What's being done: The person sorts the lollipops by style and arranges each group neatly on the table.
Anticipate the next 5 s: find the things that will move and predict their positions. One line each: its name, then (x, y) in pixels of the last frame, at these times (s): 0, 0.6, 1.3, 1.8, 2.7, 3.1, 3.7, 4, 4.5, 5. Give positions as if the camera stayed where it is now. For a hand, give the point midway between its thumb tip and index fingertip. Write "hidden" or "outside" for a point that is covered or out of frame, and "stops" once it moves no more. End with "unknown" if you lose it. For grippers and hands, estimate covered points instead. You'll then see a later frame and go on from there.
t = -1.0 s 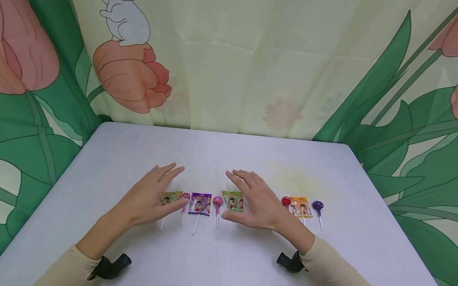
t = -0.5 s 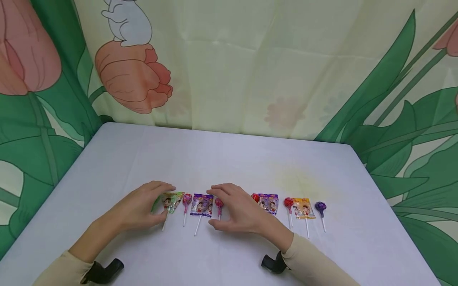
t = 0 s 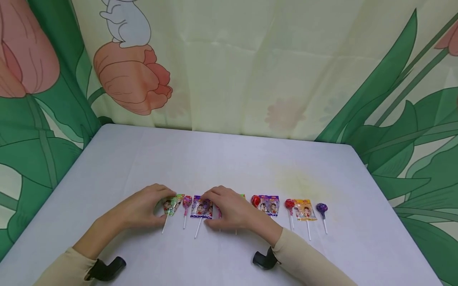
flat lollipop in green wrapper: (171, 206) (171, 205) (173, 181) (176, 167) stops
flat lollipop in purple wrapper: (202, 210) (201, 209) (201, 210) (202, 209) (202, 209) (202, 208) (202, 197) (199, 185) (197, 171) (196, 169)
left hand: (173, 208) (173, 206) (175, 183) (178, 168) stops
right hand: (205, 211) (204, 210) (204, 208) (205, 209) (205, 208) (205, 206) (205, 194) (202, 182) (199, 169) (198, 167)

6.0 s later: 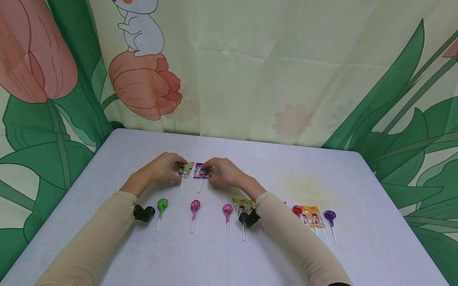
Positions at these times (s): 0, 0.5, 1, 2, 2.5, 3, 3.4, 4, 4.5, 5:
flat lollipop in green wrapper: (243, 209) (243, 209) (243, 209) (243, 209) (243, 209) (243, 209) (250, 212) (248, 210) (244, 207) (242, 194)
right hand: (208, 174) (212, 177) (214, 184) (228, 198) (236, 206) (242, 211) (242, 212) (242, 210) (242, 206) (240, 192)

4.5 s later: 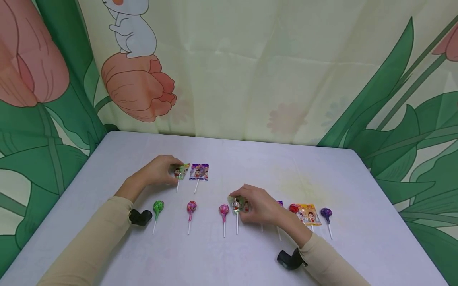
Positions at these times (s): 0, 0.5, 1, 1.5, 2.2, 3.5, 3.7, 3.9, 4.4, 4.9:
flat lollipop in green wrapper: (238, 207) (236, 194) (231, 184) (225, 176) (221, 176) stops
right hand: (238, 206) (236, 192) (230, 183) (225, 176) (220, 175) (225, 180) (227, 182) (228, 184) (233, 188) (244, 194)

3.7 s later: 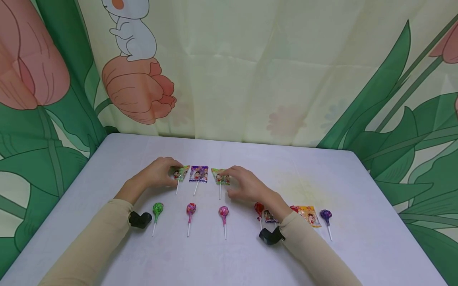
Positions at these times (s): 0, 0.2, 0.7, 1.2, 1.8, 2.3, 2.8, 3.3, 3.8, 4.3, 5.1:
flat lollipop in purple wrapper: (270, 216) (270, 216) (270, 216) (270, 216) (270, 216) (270, 216) (270, 216) (275, 213) (273, 212) (273, 213) (271, 198)
right hand: (226, 184) (228, 185) (233, 190) (243, 196) (253, 202) (264, 207) (272, 212) (274, 215) (274, 214) (274, 212) (272, 198)

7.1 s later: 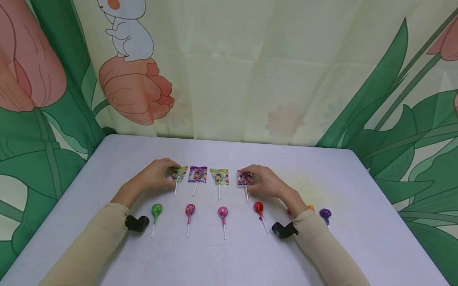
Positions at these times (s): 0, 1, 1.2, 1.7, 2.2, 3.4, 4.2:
right hand: (246, 180) (243, 182) (244, 183) (248, 187) (251, 193) (276, 197) (291, 199)

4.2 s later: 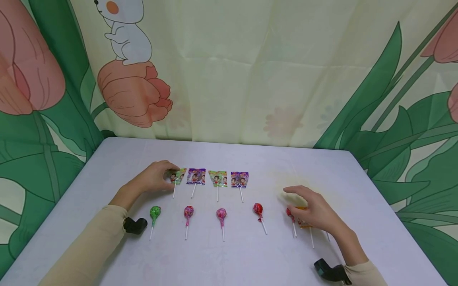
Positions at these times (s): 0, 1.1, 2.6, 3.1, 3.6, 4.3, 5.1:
flat lollipop in orange wrapper: (305, 219) (305, 219) (305, 216) (303, 213) (298, 206) (285, 198) (275, 191)
right hand: (289, 200) (303, 216) (306, 216) (306, 212) (303, 204) (290, 197) (279, 189)

